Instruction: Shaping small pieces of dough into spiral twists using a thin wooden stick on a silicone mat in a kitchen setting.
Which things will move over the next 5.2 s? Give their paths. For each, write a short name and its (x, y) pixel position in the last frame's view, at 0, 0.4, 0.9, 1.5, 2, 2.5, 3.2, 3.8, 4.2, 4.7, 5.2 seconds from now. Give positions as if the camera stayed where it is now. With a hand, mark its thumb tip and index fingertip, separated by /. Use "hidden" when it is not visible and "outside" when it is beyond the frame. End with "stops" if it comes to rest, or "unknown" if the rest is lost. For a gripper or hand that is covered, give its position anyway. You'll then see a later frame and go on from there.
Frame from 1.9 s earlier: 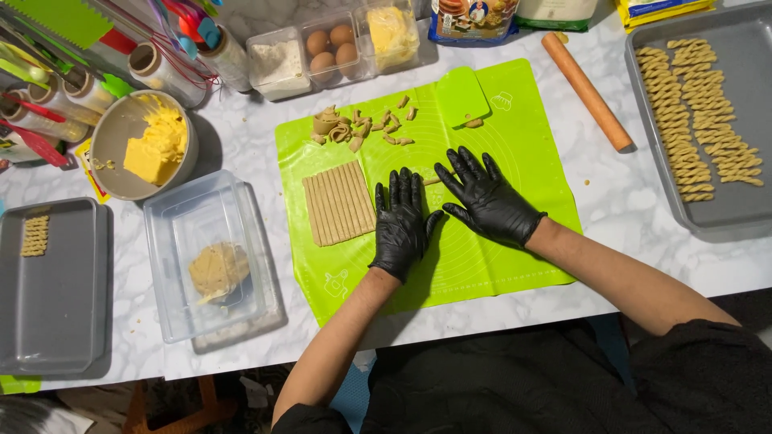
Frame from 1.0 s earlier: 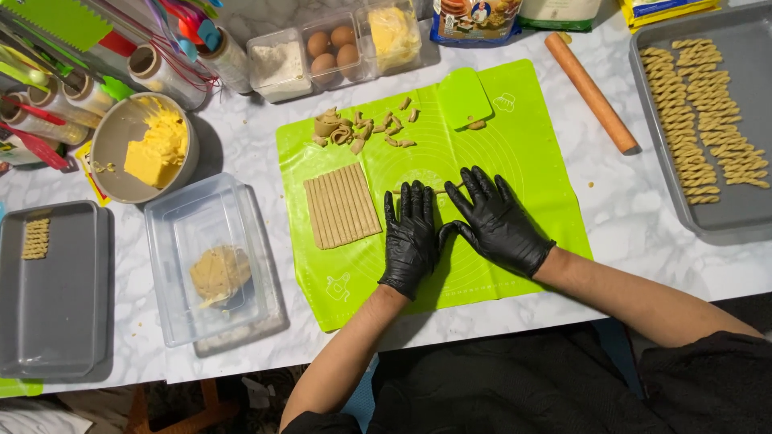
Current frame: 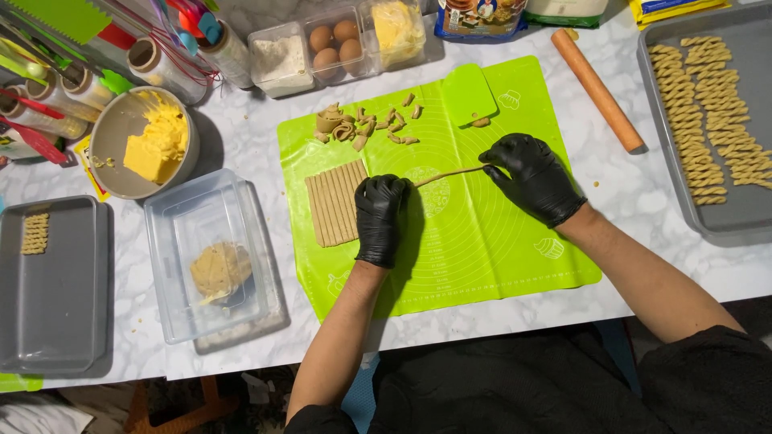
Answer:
left hand: (409, 189)/(404, 183) (449, 206)/(425, 171) (450, 208)/(425, 170) (444, 205)/(423, 166) (448, 216)/(437, 179) (449, 219)/(433, 180) (450, 213)/(432, 178) (446, 213)/(427, 175) (442, 205)/(423, 167) (445, 210)/(424, 173) (449, 210)/(436, 174)
right hand: (487, 169)/(486, 157) (456, 199)/(451, 166) (459, 206)/(451, 167) (458, 207)/(452, 161) (452, 219)/(442, 183) (452, 228)/(443, 188) (450, 222)/(443, 185) (459, 201)/(448, 163) (461, 204)/(456, 162) (445, 203)/(436, 169) (456, 195)/(449, 156)

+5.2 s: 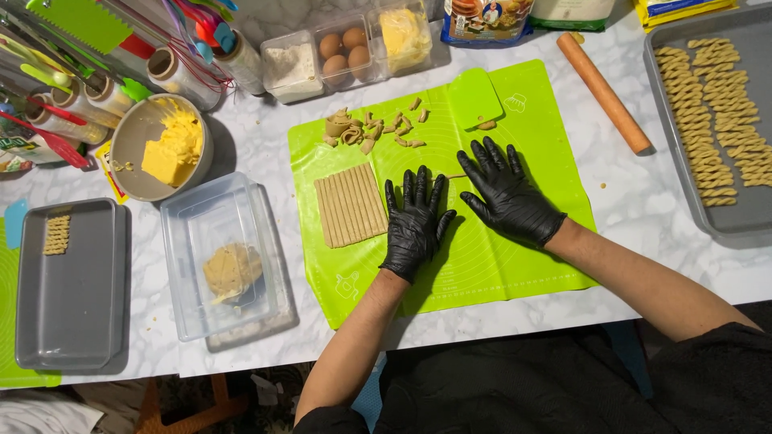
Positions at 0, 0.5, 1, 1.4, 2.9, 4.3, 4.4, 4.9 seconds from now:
left hand: (455, 212)/(442, 176) (449, 209)/(426, 173) (434, 201)/(416, 169) (405, 185)/(409, 165) (419, 204)/(418, 193) (411, 184)/(386, 174) (410, 187)/(394, 181) (417, 169)/(415, 166)
right hand: (463, 196)/(456, 158) (473, 208)/(469, 166) (481, 200)/(481, 160) (496, 193)/(483, 182) (499, 180)/(491, 157) (498, 178)/(494, 174) (502, 176)/(497, 161) (499, 150)/(495, 143)

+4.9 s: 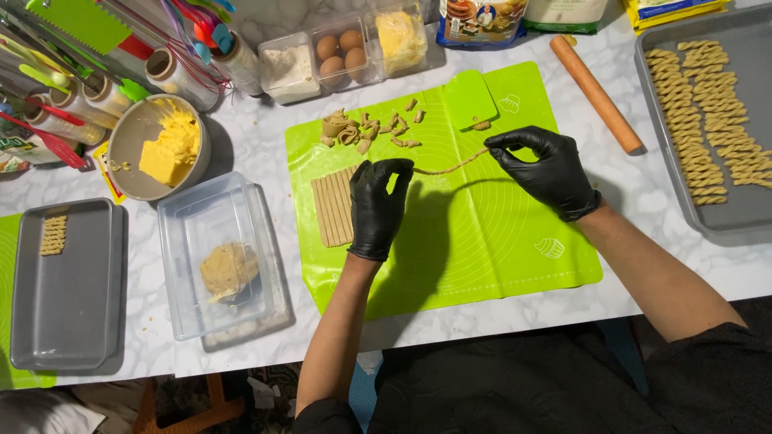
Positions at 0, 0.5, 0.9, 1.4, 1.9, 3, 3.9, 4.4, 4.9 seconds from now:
dough strip shaped into a twist: (449, 169) (456, 183) (441, 183) (449, 170) (450, 171) (447, 166) (451, 176) (452, 172) (458, 174)
left hand: (412, 169)/(409, 166) (452, 175)/(454, 166) (433, 170)/(432, 159) (439, 176)/(431, 161) (442, 177)/(444, 162) (431, 166)/(434, 157) (437, 183)/(435, 178) (441, 182)/(438, 173) (436, 184)/(431, 178)
right hand: (492, 150)/(488, 143) (457, 173)/(459, 154) (438, 210)/(437, 157) (455, 175)/(452, 161) (460, 170)/(458, 162) (463, 168)/(458, 153) (470, 167)/(467, 160) (465, 165)/(461, 155) (459, 107)/(492, 62)

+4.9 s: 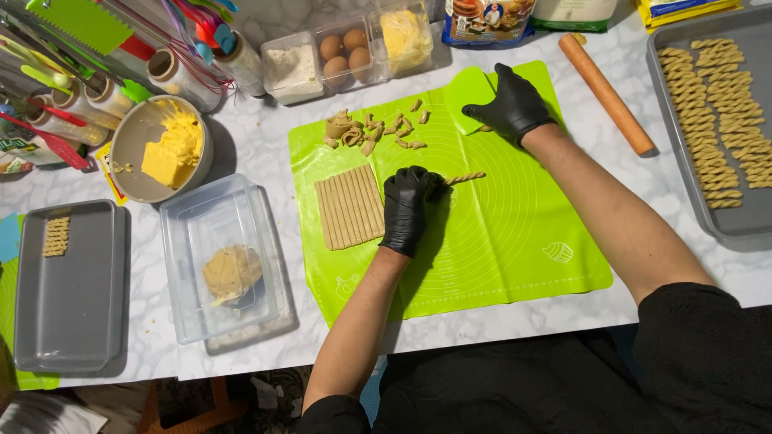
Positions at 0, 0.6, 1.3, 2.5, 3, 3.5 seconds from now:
green plastic dough scraper: (473, 99) (461, 167) (466, 118) (476, 113) stops
left hand: (442, 188)/(437, 182) (447, 192)/(441, 189) (425, 168)/(425, 169) (450, 181)/(448, 179) (449, 176)/(440, 167) (447, 177)/(444, 170)
right hand: (465, 109)/(499, 64) (466, 169)/(473, 152) (466, 111)/(477, 87) (480, 174)/(477, 166) (474, 172)/(471, 158) (473, 173)/(470, 159)

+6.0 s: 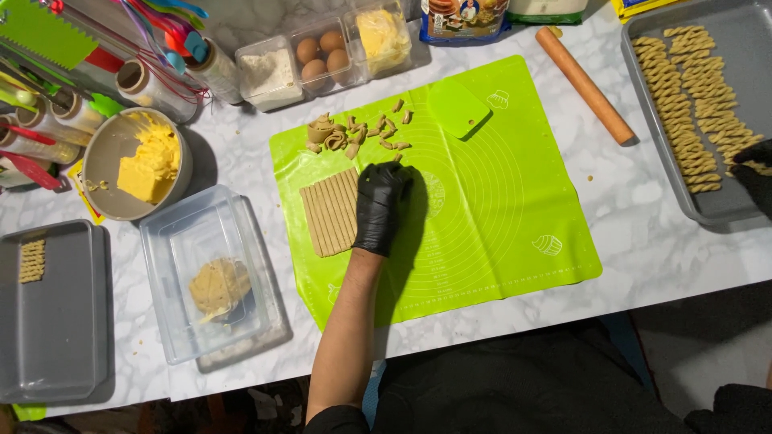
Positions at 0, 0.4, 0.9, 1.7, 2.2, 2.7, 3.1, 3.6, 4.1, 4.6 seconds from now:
thin dough strip: hidden hidden (357, 195) (423, 204) (436, 174) (435, 176) (438, 173) stops
small dough offcut: (397, 158) (397, 158) (384, 139) (392, 136) stops
left hand: (408, 180)/(407, 171) (353, 168)/(349, 164) (355, 173)/(351, 169) (426, 181)/(423, 171) (407, 178)/(402, 177) (431, 177)/(427, 174) (431, 181)/(425, 176) (424, 173)/(422, 175) (410, 186)/(405, 182) (413, 186)/(405, 179)
right hand: (707, 162)/(720, 154) (459, 207)/(455, 200) (397, 158)/(387, 153) (426, 220)/(414, 167) (465, 168)/(460, 160) (438, 174)/(437, 167) (440, 173)/(438, 168) (453, 167)/(451, 160) (474, 162)/(472, 156) (463, 168)/(464, 157)

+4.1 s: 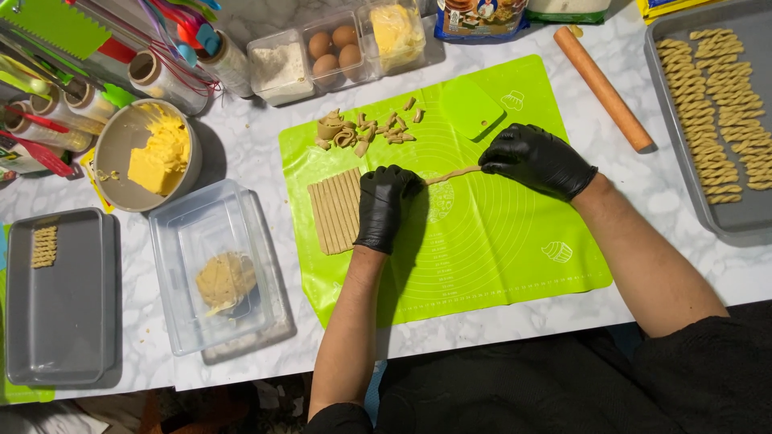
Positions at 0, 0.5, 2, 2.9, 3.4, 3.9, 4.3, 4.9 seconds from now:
left hand: (419, 188)/(414, 184) (422, 188)/(414, 180) (411, 191)/(403, 192) (458, 206)/(427, 170) (456, 210)/(427, 172) (458, 219)/(426, 180) (461, 213)/(435, 176) (464, 217)/(444, 181)
right hand: (485, 166)/(484, 159) (474, 171)/(475, 160) (480, 169)/(481, 158) (453, 205)/(447, 165) (456, 210)/(451, 169) (459, 215)/(457, 171) (461, 210)/(454, 169) (461, 217)/(449, 179)

